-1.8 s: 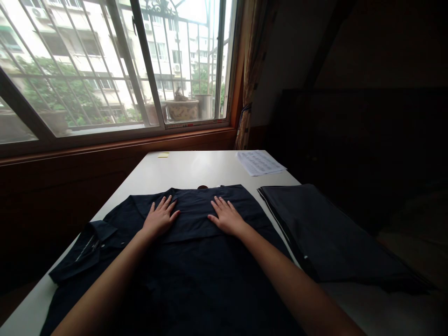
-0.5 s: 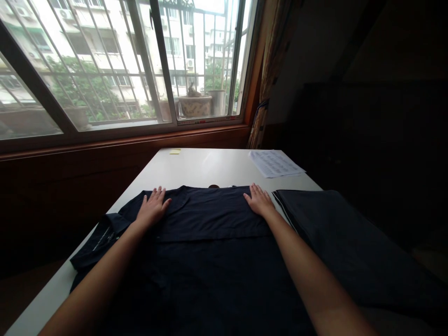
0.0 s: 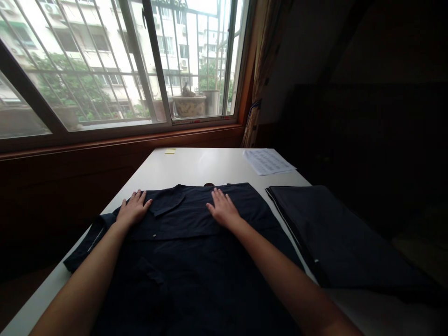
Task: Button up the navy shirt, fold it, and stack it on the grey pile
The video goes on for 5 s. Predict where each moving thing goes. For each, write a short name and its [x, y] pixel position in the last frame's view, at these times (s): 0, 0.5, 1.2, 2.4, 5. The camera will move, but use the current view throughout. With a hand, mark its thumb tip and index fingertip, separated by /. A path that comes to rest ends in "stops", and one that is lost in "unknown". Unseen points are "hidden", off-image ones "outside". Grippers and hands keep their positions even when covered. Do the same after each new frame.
navy shirt: [193, 259] [193, 259] [193, 259] [193, 259] [202, 233]
left hand: [150, 200]/[145, 191] [149, 200]/[145, 191] [148, 201]/[145, 191] [188, 276]/[201, 258] [169, 201]/[164, 201]
right hand: [211, 204]/[216, 192] [248, 200]/[254, 191] [255, 257]/[259, 234] [283, 290]/[271, 266] [288, 195]/[282, 196]

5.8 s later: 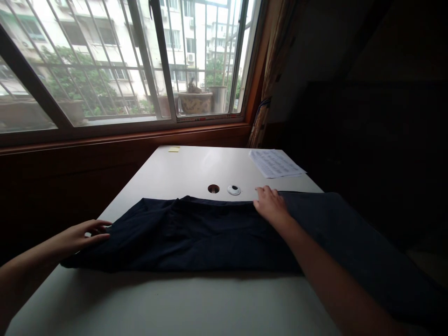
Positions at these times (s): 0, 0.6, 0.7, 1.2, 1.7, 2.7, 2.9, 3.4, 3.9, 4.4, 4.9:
navy shirt: [193, 236] [190, 240] [190, 242] [189, 249] [190, 249] [189, 241] [189, 240] [192, 236] [190, 237] stops
left hand: [112, 227]/[111, 227] [76, 269]/[88, 257] [74, 272]/[85, 264] [104, 239]/[96, 243] [128, 226]/[127, 228] [144, 208]/[146, 202] [173, 208]/[174, 202] [188, 199]/[187, 198] [205, 213]/[212, 205] [179, 218]/[187, 205] [129, 240]/[138, 222]
right hand: [256, 199]/[256, 189] [175, 211]/[176, 208] [177, 212]/[178, 210] [171, 217]/[174, 213] [174, 211]/[175, 209] [246, 217]/[251, 214] [261, 210]/[265, 210] [264, 205]/[266, 206] [250, 213]/[247, 205] [259, 217]/[262, 204] [222, 244]/[218, 222]

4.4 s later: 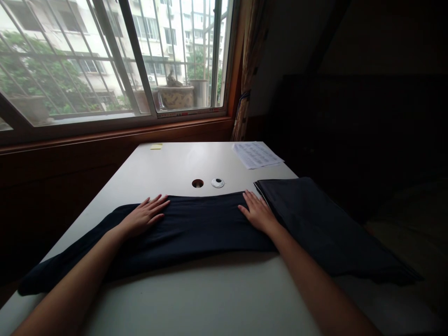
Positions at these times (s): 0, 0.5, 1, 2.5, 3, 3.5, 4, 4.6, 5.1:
navy shirt: [175, 231] [171, 234] [171, 234] [163, 239] stops
left hand: [163, 215]/[170, 202] [108, 244]/[117, 224] [100, 248]/[109, 229] [157, 267]/[172, 258] [167, 271]/[183, 260] [176, 261]/[186, 255] [174, 203]/[175, 202] [174, 199]/[176, 196] [202, 250]/[206, 228]
right hand: [241, 206]/[244, 194] [205, 236]/[201, 215] [227, 260]/[214, 237] [279, 240]/[272, 238] [253, 255]/[249, 252] [258, 228]/[258, 232] [242, 201]/[240, 199] [241, 195]/[238, 193] [219, 238]/[218, 219]

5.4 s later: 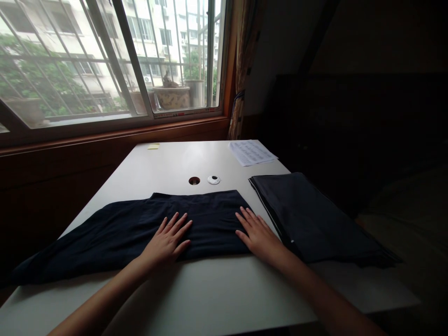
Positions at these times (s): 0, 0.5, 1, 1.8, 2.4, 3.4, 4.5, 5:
left hand: [189, 242]/[193, 222] [213, 274]/[224, 246] [160, 222]/[165, 206] [165, 216]/[169, 202] [168, 263]/[177, 252] [160, 263]/[168, 261] [118, 211]/[117, 200] unknown
right hand: [237, 231]/[236, 214] [223, 227]/[222, 212] [236, 238]/[237, 217] [202, 212]/[204, 198] [239, 248]/[232, 239] [275, 258]/[265, 262] [245, 207]/[246, 200] [258, 230]/[262, 233]

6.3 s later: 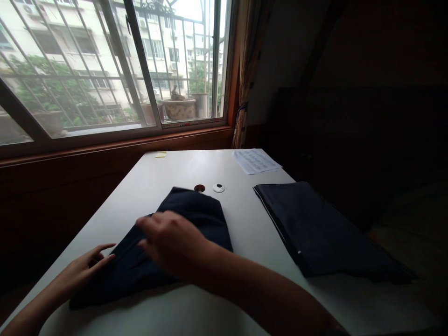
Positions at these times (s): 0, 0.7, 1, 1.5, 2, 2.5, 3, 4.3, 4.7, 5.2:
navy shirt: [168, 245] [168, 253] [197, 244] [204, 245] [203, 244] [203, 244] [202, 245] [193, 248] stops
left hand: [114, 254]/[117, 246] [117, 254]/[119, 242] [152, 257]/[157, 239] [197, 217]/[197, 211] [195, 217]/[196, 213] [195, 211]/[191, 213] [195, 212]/[193, 210] [158, 222]/[157, 218] [166, 217]/[167, 216] [212, 204]/[209, 202]
right hand: [149, 241]/[143, 224] [221, 245]/[214, 218] [251, 212]/[243, 204] [226, 262]/[218, 237] [220, 287]/[217, 276] [219, 278]/[223, 279] [216, 279]/[218, 279] [164, 324]/[168, 308] [233, 259]/[222, 243] [239, 246]/[231, 244]

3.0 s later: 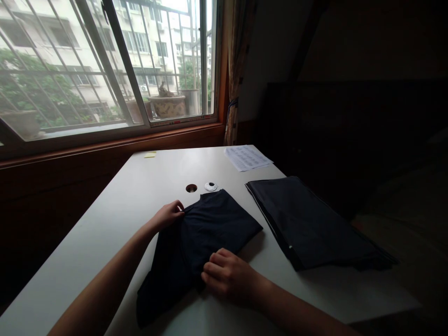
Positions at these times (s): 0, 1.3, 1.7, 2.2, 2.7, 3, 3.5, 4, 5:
navy shirt: [193, 247] [183, 252] stops
left hand: [186, 213]/[183, 212] [145, 227]/[145, 222] [154, 221]/[155, 220] [203, 204]/[200, 201] [200, 200]/[198, 200] [198, 201]/[197, 199] [197, 198]/[197, 195] [203, 205]/[210, 199] [175, 201]/[176, 190]
right hand: [207, 282]/[210, 281] outside/[155, 319] [224, 259]/[213, 244] [230, 245]/[222, 244] [226, 255]/[220, 252] [209, 283]/[195, 256] [197, 300]/[182, 276] [207, 277]/[196, 254] [250, 246]/[240, 236]

